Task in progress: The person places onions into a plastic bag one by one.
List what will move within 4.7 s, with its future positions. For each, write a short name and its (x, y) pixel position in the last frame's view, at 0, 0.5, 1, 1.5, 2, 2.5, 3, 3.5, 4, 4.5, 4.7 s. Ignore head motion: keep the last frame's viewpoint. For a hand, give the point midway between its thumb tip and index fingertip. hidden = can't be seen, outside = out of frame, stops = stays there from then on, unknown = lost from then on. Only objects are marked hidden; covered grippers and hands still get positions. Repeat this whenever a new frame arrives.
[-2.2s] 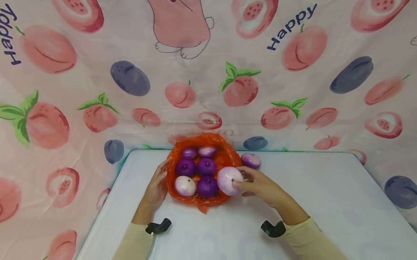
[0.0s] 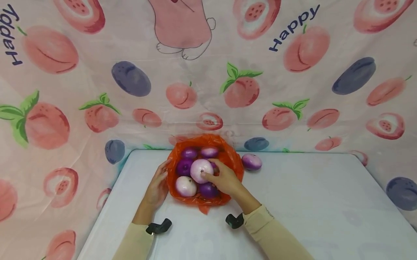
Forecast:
right hand: (204, 167) (203, 166) (203, 164) (204, 165) (204, 169) (204, 166) (200, 165) (206, 168) (212, 164) (228, 153) (238, 149)

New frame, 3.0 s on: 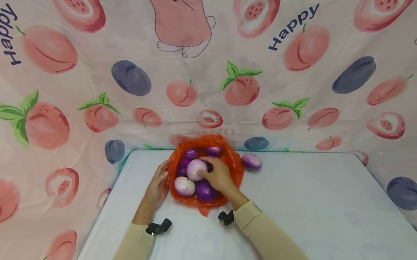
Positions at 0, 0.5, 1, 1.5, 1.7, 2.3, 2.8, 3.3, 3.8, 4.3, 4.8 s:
light purple and white onion: (251, 162) (251, 162) (251, 162) (251, 162) (251, 162) (251, 162) (252, 162) (253, 161) (245, 153) (223, 164) (218, 174)
right hand: (200, 164) (206, 167) (212, 163) (228, 152) (237, 148) (257, 151) (255, 156) (254, 157) (249, 149) (226, 162) (219, 171)

